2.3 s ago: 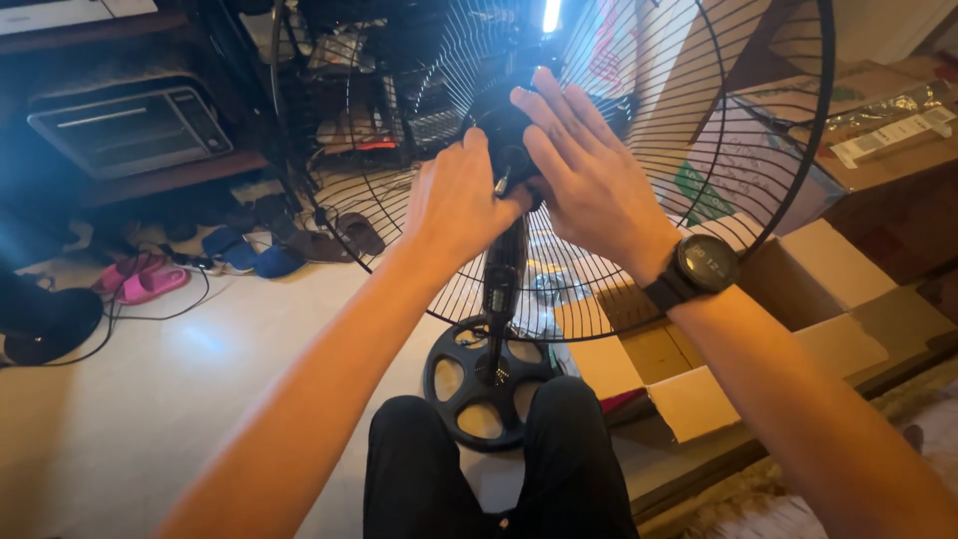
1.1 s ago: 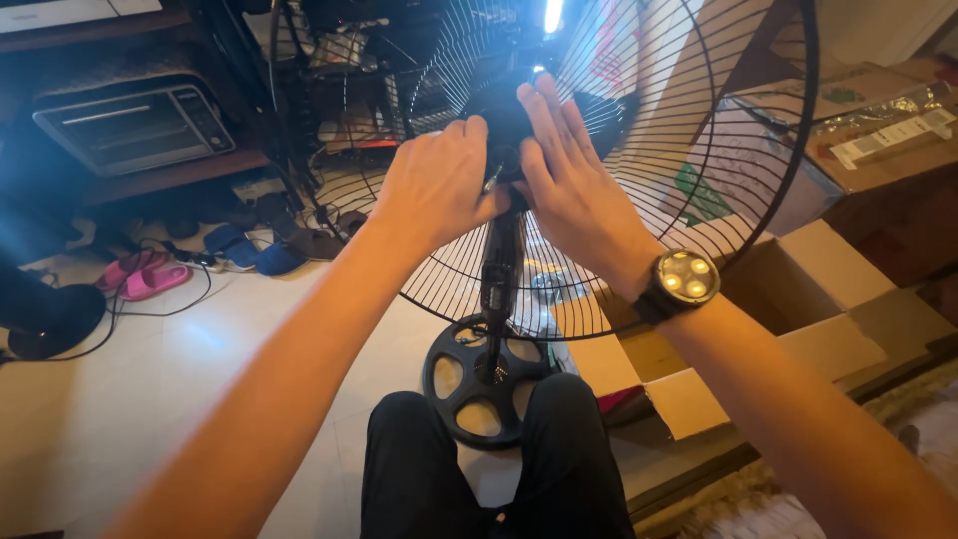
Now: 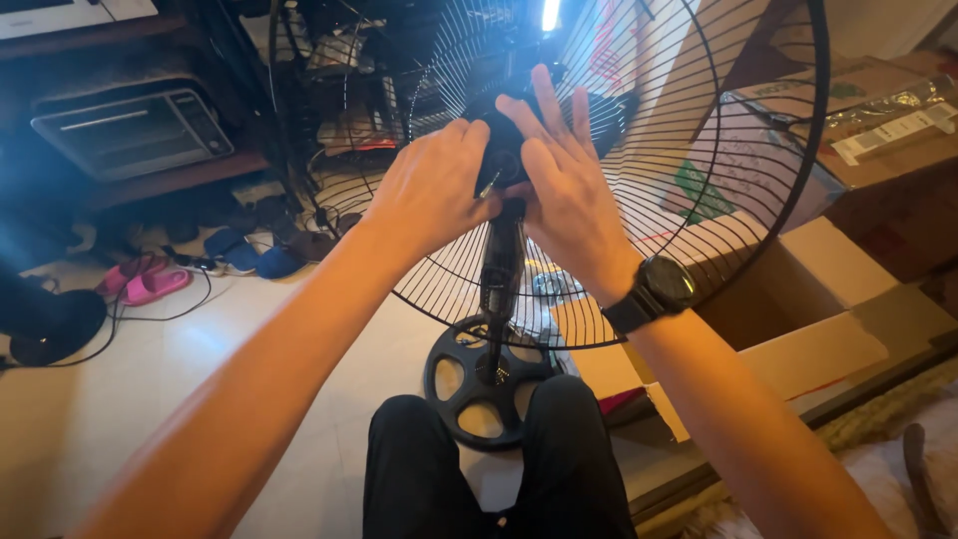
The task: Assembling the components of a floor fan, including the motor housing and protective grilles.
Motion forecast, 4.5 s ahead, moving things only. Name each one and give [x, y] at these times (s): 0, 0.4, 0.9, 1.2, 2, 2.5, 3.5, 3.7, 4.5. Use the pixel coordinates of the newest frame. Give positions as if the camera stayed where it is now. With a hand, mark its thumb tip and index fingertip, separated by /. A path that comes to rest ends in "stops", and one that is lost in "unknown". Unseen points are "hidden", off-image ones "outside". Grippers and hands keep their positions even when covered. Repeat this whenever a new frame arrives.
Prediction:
left hand: [498, 199]/[476, 145] [497, 196]/[477, 150] [489, 190]/[469, 141] [482, 192]/[449, 138] [492, 203]/[456, 176] [482, 202]/[451, 176] [482, 200]/[455, 171] [481, 203]/[455, 175] [522, 186]/[471, 133]
right hand: [508, 181]/[525, 166] [519, 182]/[520, 156] [515, 180]/[523, 159] [496, 187]/[512, 148] [511, 188]/[531, 161] [504, 191]/[526, 167] [503, 191]/[529, 173] [512, 188]/[531, 169] [543, 172]/[531, 145]

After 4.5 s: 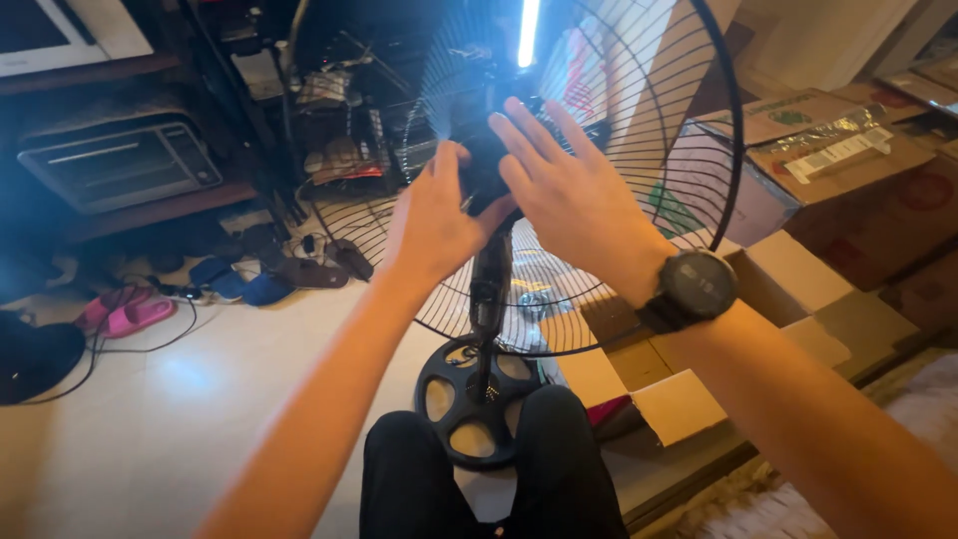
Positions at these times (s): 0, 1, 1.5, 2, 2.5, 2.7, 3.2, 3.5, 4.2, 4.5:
black plastic grille lock nut: [482, 168] [506, 150] hidden hidden hidden hidden hidden hidden hidden hidden
open empty cardboard box: [704, 332] [704, 332] [704, 332] [704, 332] [704, 332] [704, 332] [704, 332] [704, 332] [789, 282] [778, 267]
left hand: [513, 203]/[465, 155] [526, 172]/[480, 159] [611, 276]/[593, 257] [911, 420]/[901, 406] [760, 349]/[751, 335] [622, 297]/[615, 287] [565, 270]/[559, 263] [606, 282]/[598, 273] [681, 325]/[664, 290] [610, 294]/[601, 286]
right hand: [532, 190]/[521, 166] [558, 257]/[555, 213] [660, 317]/[666, 304] outside [870, 455]/[897, 442] [752, 389]/[775, 372] [647, 318]/[662, 309] [633, 328]/[656, 314] [696, 364]/[712, 370] [671, 328]/[686, 318]

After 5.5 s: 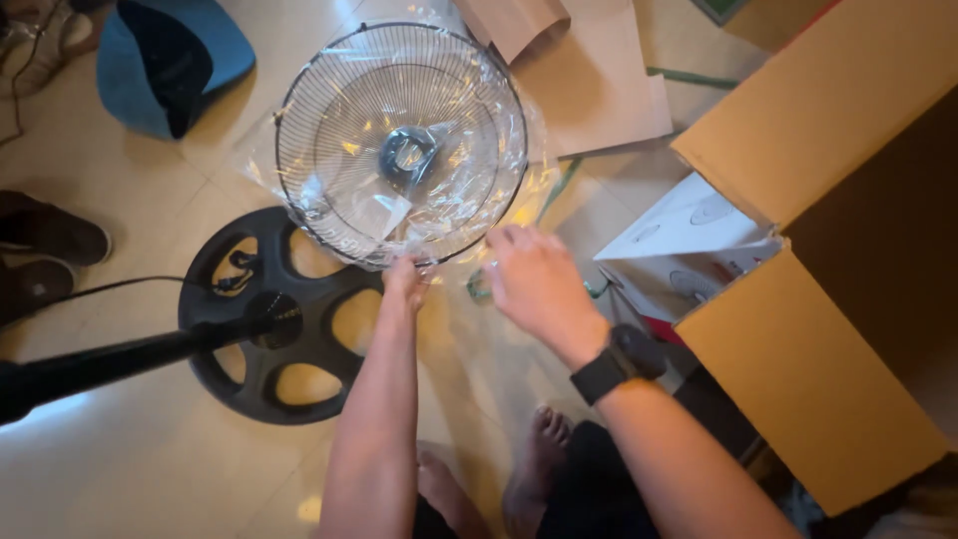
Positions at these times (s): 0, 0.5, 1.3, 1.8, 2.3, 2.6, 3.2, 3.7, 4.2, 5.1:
round black wire front grille: [404, 150] [427, 192] hidden hidden hidden outside outside outside outside hidden
clear plastic grille bag: [401, 157] [421, 189] hidden hidden hidden hidden outside outside outside outside
red and white paper tag: [382, 214] [392, 241] hidden [878, 316] [905, 519] [908, 530] outside outside outside outside
left hand: [417, 254]/[410, 246] [410, 302]/[408, 269] outside/[840, 392] unknown
right hand: [486, 269]/[493, 246] [536, 257]/[564, 215] unknown

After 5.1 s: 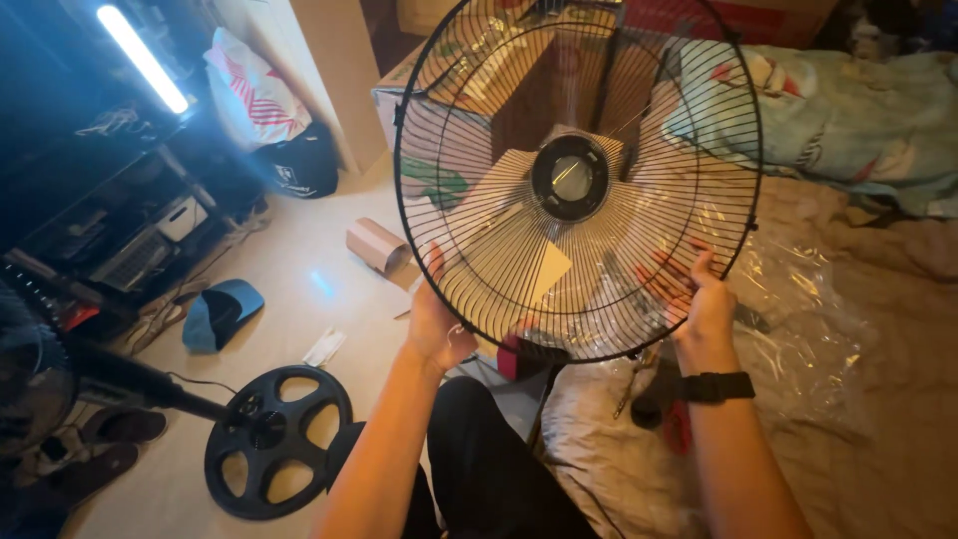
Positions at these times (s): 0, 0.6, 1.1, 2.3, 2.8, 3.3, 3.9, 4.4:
round black wire front grille: [572, 177] [678, 176] [665, 181] [567, 185] [624, 205] [616, 207] [628, 206] [633, 203]
red and white paper tag: [536, 269] [529, 275] [524, 292] [572, 277] [623, 244] [632, 253] [642, 235] [636, 225]
red-handled scissors: [680, 422] [680, 422] [680, 422] [680, 422] [680, 422] [671, 416] [641, 429] [552, 259]
left hand: [433, 246]/[499, 255] [522, 268]/[512, 246] [524, 261]/[514, 250] [509, 212]/[522, 234] [660, 404]/[659, 404] [663, 429]/[653, 429] [630, 436]/[617, 448] [535, 312]/[513, 288]
right hand: [710, 251]/[690, 241] [804, 278]/[783, 264] [794, 277]/[772, 265] [625, 251]/[641, 254] [675, 239]/[698, 257] [688, 243]/[719, 239] [704, 227]/[735, 204] [687, 226]/[708, 237]

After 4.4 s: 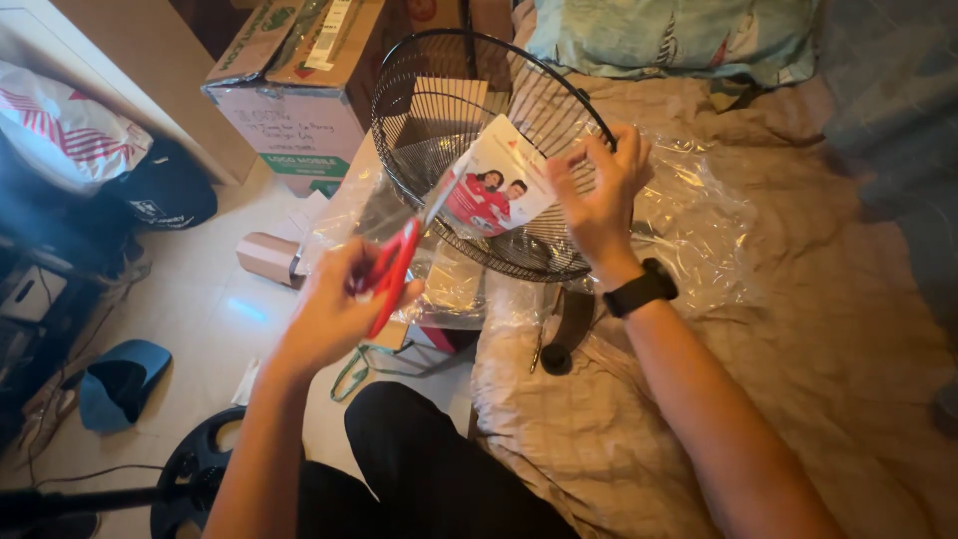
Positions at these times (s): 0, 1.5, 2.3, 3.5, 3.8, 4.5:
red and white paper tag: [497, 180] [493, 194] [492, 200] [538, 218] [548, 212] [556, 197]
red-handled scissors: [407, 247] [462, 204] [475, 202] [546, 91] [524, 74] [531, 123]
left hand: [416, 304]/[390, 282] [435, 258]/[435, 263] [443, 252]/[450, 267] [559, 153]/[502, 77] [540, 144]/[505, 89] [547, 173]/[515, 165]
right hand: [545, 167]/[569, 173] [515, 190]/[555, 186] [550, 171]/[565, 182] [590, 184]/[575, 166] [596, 187]/[587, 165] [596, 159]/[602, 162]

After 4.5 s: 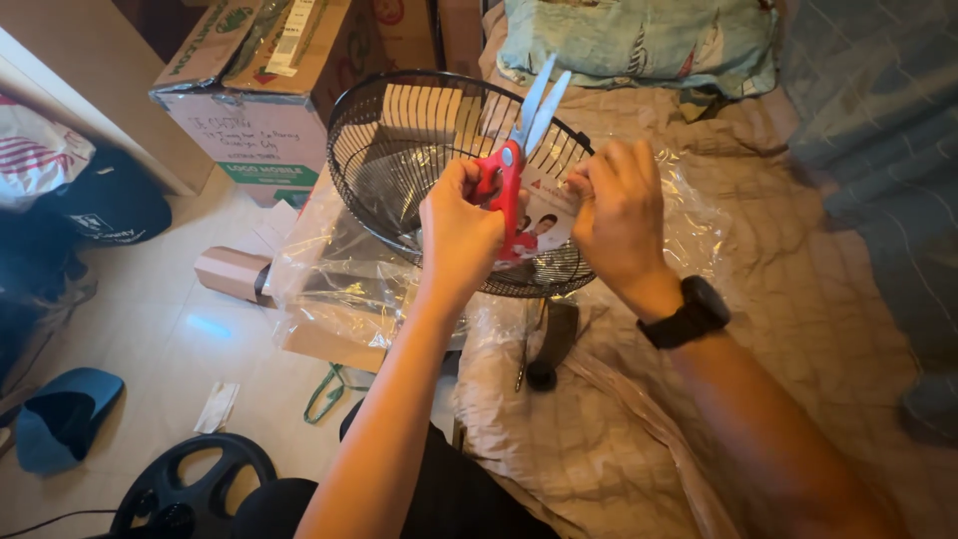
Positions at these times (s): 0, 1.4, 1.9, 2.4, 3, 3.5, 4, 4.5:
round black wire front grille: [457, 183] [448, 185] [444, 203] [450, 204] stops
red and white paper tag: [536, 217] [532, 218] [470, 226] [472, 235] [477, 234] stops
red-handled scissors: [510, 156] [529, 159] [543, 128] [569, 139] [571, 135] [573, 134] stops
left hand: [526, 193]/[492, 184] [526, 192]/[500, 183] [498, 174]/[485, 152] [511, 179]/[503, 160] [515, 173]/[508, 153] stops
right hand: [575, 178]/[582, 182] [574, 190]/[568, 194] [577, 224]/[551, 205] [542, 217]/[548, 219] [563, 213]/[568, 215] [569, 218]/[568, 207] [584, 195]/[572, 216] [582, 225]/[578, 211]

